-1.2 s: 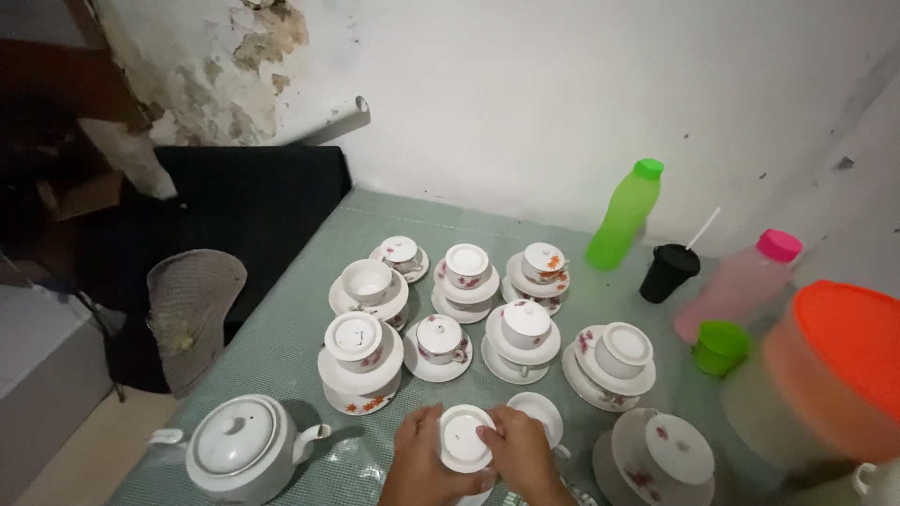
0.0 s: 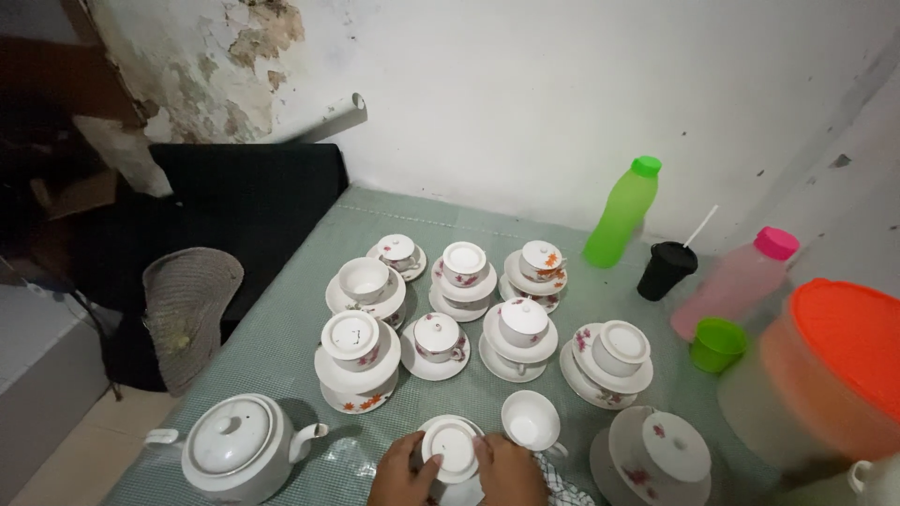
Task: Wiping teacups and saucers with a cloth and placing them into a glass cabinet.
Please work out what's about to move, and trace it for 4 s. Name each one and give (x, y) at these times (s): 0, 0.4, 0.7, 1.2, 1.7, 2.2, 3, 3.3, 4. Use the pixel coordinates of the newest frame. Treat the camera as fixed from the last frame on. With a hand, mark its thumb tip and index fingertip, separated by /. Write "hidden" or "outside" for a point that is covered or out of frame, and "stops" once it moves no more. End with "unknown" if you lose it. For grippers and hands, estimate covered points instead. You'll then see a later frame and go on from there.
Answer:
white lidded teacup: (451, 450) (450, 455) (453, 455) (441, 444) (403, 467) hidden hidden hidden hidden
white floral saucer: (454, 468) (455, 473) (454, 473) (445, 476) outside hidden hidden hidden hidden
left hand: (437, 458)/(422, 435) (413, 443)/(398, 441) (420, 463)/(417, 456) (399, 457)/(401, 448) (329, 502)/(351, 470) unknown
right hand: (479, 442)/(486, 445) (494, 480)/(497, 477) (486, 487)/(497, 475) (481, 474)/(490, 454) outside/(481, 488) unknown

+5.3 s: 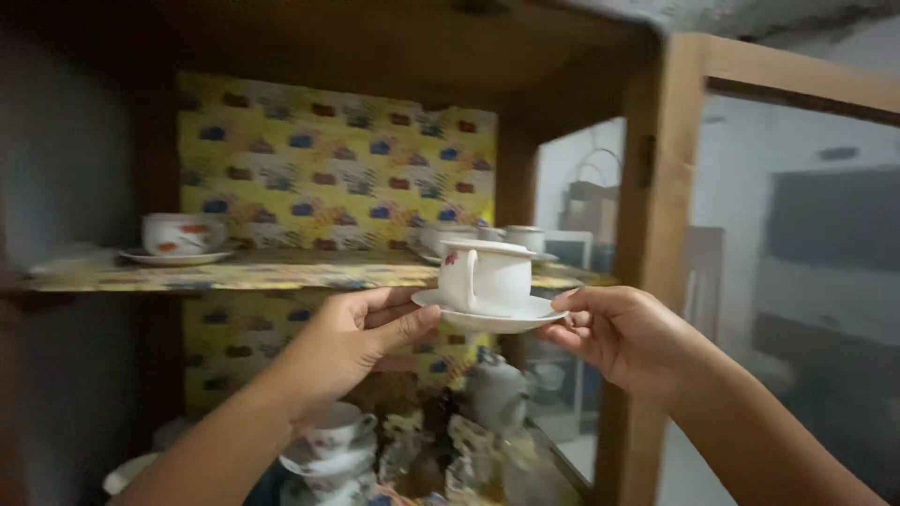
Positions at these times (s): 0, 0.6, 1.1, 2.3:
white lidded teacup: (485, 277) (312, 200) (300, 230) (303, 262)
white floral saucer: (488, 312) (312, 228) (300, 253) (304, 280)
left hand: (434, 308)/(442, 302) (252, 208)/(238, 198) (219, 240)/(224, 230) (253, 228)/(258, 221)
right hand: (568, 296)/(556, 307) (371, 221)/(365, 235) (340, 241)/(339, 251) (343, 280)/(347, 285)

